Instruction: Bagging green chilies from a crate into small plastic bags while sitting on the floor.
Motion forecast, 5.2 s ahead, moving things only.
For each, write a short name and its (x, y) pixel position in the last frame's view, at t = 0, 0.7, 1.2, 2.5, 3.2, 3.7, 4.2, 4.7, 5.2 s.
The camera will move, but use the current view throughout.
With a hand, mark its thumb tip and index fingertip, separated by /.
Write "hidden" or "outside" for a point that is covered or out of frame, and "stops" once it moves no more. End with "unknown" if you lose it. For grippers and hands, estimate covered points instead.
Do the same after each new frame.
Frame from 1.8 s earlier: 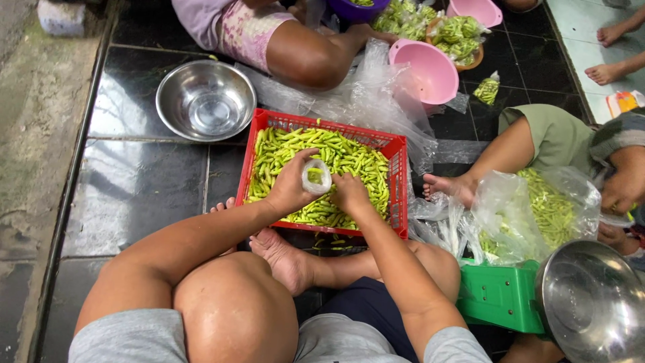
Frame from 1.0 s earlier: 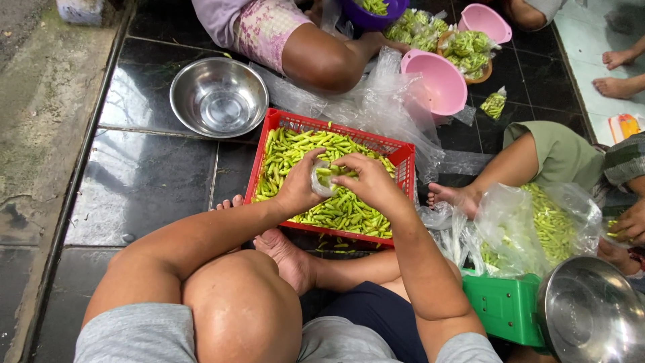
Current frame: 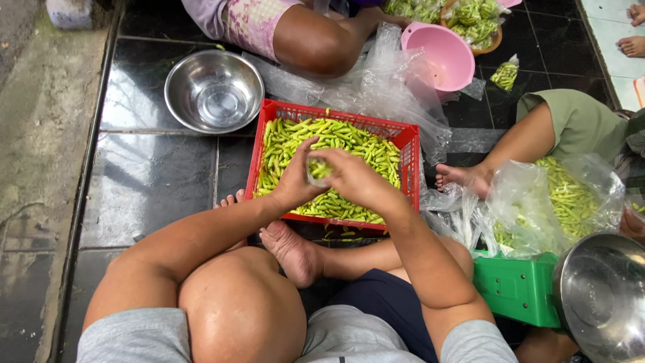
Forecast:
small clear plastic chili bag: (319, 170) (324, 169) (346, 172) (347, 160) (359, 220) (359, 213) (374, 208) (373, 180) (402, 163)
left hand: (332, 187)/(317, 137) (337, 191)/(321, 135) (340, 156)/(339, 155) (316, 146)/(340, 158) (332, 233)/(336, 215) (350, 218)/(378, 186) (342, 208)/(376, 180) (344, 157)/(314, 134) (368, 163)/(363, 114)
right hand: (327, 178)/(308, 154) (332, 174)/(332, 164) (354, 165)/(360, 149) (367, 188)/(342, 189) (328, 200)/(322, 194) (328, 190)/(327, 186) (343, 188)/(340, 182) (364, 169)/(361, 167) (374, 168)/(390, 155)

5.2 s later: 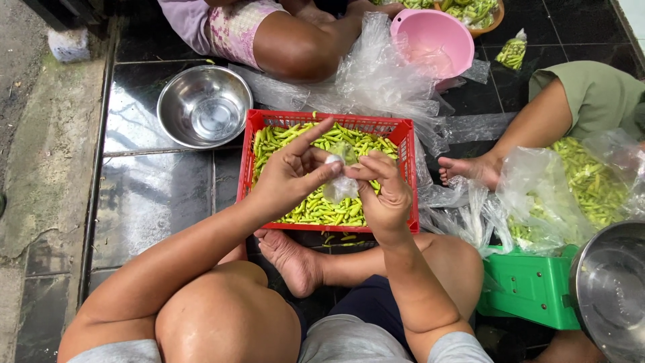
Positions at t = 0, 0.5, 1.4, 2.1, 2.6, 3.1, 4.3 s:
small clear plastic chili bag: (341, 176) (348, 189) (335, 204) (347, 214) (438, 43) (413, 54) (413, 54)
left hand: (340, 170)/(331, 120) (343, 184)/(353, 160) (335, 189)/(335, 193) (340, 186)/(340, 173) (336, 196)/(339, 169) (332, 193)/(338, 181) (344, 226)/(326, 158)
right hand: (348, 175)/(360, 161) (344, 178)/(350, 176) (339, 202)/(344, 196) (350, 222)/(348, 201) (443, 112)/(455, 97) (429, 180)/(432, 180) (364, 147)/(367, 150)

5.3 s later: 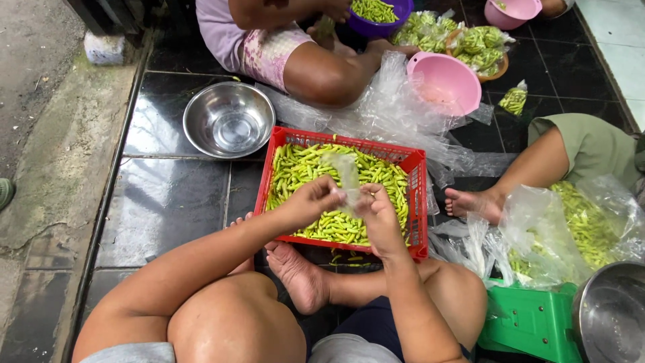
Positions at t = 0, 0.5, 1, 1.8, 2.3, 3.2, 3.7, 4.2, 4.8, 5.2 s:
small clear plastic chili bag: (348, 184) (340, 201) (337, 212) (341, 222) (335, 226) (331, 213) (332, 219) (331, 216) stops
handful of green chilies: hidden hidden hidden hidden hidden (372, 216) (341, 214) (334, 215) hidden hidden
left hand: (347, 197)/(342, 196) (331, 215)/(330, 210) (327, 219)/(333, 216) (333, 217)/(329, 210) (332, 230)/(325, 226) (324, 207)/(322, 200) (326, 212)/(321, 206) (322, 211)/(322, 205) (318, 216)/(315, 209) (320, 214)/(316, 207)
right hand: (356, 198)/(360, 192) (337, 226)/(344, 220) (344, 219)/(347, 222) (342, 224)/(352, 207) (336, 241)/(330, 224) (367, 218)/(365, 211) (342, 217)/(341, 209) (336, 220)/(331, 204) (336, 233)/(339, 207) (353, 217)/(352, 204)

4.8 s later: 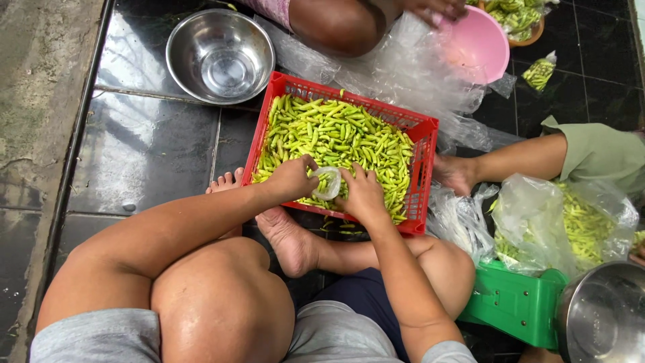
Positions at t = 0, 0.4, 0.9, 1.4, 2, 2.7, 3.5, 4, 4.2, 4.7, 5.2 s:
handful of green chilies: hidden (356, 177) (360, 174) (331, 182) hidden hidden hidden hidden hidden hidden hidden
left hand: (318, 181)/(315, 173) (321, 180)/(317, 171) (322, 181)/(318, 173) (318, 177)/(316, 172) (318, 173)/(312, 171) (323, 171)/(317, 167) (318, 168)/(317, 168) (315, 160)/(315, 161) (312, 159)/(311, 160) (318, 168)/(313, 159) (319, 169)/(315, 162)
right hand: (335, 200)/(341, 173) (354, 186)/(355, 172) (361, 180)/(357, 165) (335, 186)/(322, 170) (339, 206)/(353, 168) (358, 191)/(353, 177) (336, 183)/(323, 148) (325, 203)/(337, 170) (322, 200)/(336, 166) (347, 189)/(343, 176) (347, 178)/(337, 159)

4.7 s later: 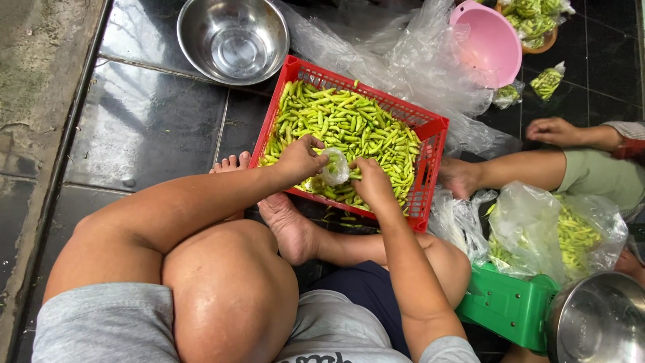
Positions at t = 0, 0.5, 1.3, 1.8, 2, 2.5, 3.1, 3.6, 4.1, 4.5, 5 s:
small clear plastic chili bag: (333, 168) (334, 169) (326, 165) (331, 171) (332, 171) (333, 169) (328, 173) (337, 171) (345, 166) (357, 149) (395, 152)
handful of green chilies: hidden hidden hidden hidden (357, 174) (358, 161) (340, 157) (341, 160) (346, 159) hidden hidden
left hand: (327, 158)/(322, 149) (329, 160)/(324, 152) (316, 150)/(314, 149) (325, 158)/(323, 150) (326, 158)/(323, 150) (325, 158)/(322, 151) (325, 157)/(331, 151) (331, 162)/(339, 153) (339, 152)/(339, 159) (351, 126)/(346, 125) (426, 187)/(434, 115)
right hand: (353, 182)/(350, 169) (359, 170)/(350, 151) (335, 192)/(357, 158) (349, 185)/(348, 168) (356, 180)/(355, 171) (356, 170)/(355, 155) (345, 163)/(348, 142) (343, 168)/(349, 154) (354, 161)/(362, 147) (375, 145)/(386, 126) (404, 139)/(420, 126)

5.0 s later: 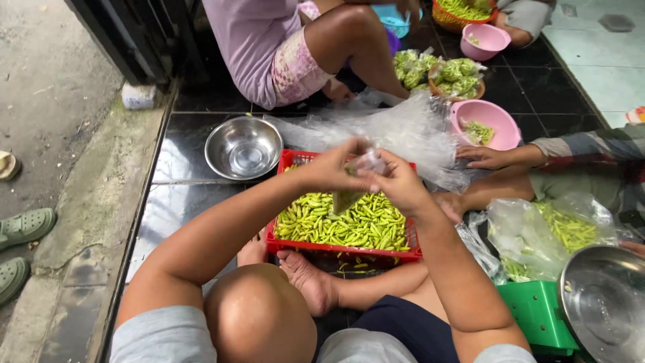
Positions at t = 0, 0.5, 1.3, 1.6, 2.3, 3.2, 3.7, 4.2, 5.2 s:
small clear plastic chili bag: (355, 182) (364, 202) (364, 203) (392, 211) (394, 210) (390, 207) (415, 194) (372, 212) (356, 229)
left hand: (379, 196)/(374, 154) (353, 233)/(354, 219) (357, 226)/(354, 219) (385, 220)/(384, 197) (393, 173)/(400, 164) (368, 127)/(378, 146) (380, 160)/(388, 191) (347, 191)/(364, 201) (354, 226)/(367, 196)
right hand: (358, 172)/(365, 162) (451, 179)/(464, 151) (445, 192)/(445, 166) (391, 195)/(378, 195) (398, 195)/(391, 193) (393, 194)/(386, 190) (402, 193)/(395, 192) (356, 197)/(348, 212) (350, 216)/(349, 216)

